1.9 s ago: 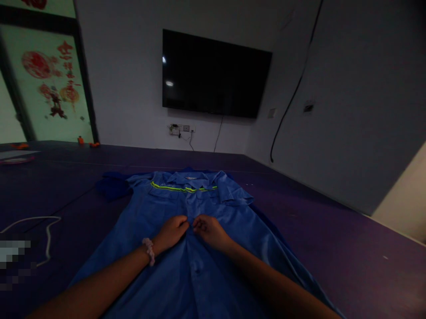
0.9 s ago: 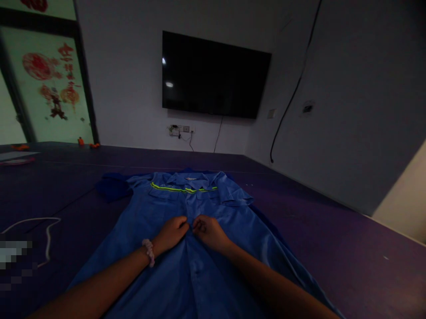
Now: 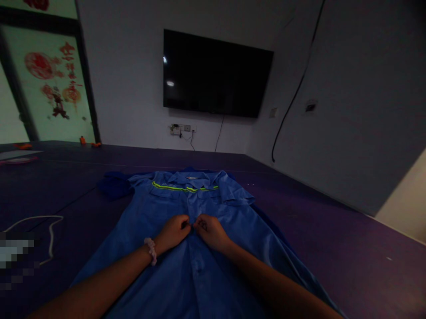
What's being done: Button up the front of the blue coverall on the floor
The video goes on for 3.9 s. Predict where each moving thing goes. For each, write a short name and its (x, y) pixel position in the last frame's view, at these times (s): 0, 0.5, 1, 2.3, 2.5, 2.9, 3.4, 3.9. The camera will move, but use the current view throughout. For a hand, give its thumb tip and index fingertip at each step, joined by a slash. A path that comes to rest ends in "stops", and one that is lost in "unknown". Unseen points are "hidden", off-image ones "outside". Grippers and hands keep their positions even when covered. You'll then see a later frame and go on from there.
left hand: (188, 228)/(187, 232) (189, 229)/(188, 232) (193, 234)/(188, 234) (186, 279)/(188, 279) (191, 274)/(190, 277) (191, 282)/(191, 277) (191, 273)/(187, 278) (189, 273)/(186, 276)
right hand: (195, 226)/(194, 228) (195, 226)/(196, 230) (195, 225)/(196, 230) (189, 293)/(202, 280) (198, 285)/(200, 279) (201, 268)/(201, 267) (199, 266)/(201, 265) (200, 264)/(198, 269)

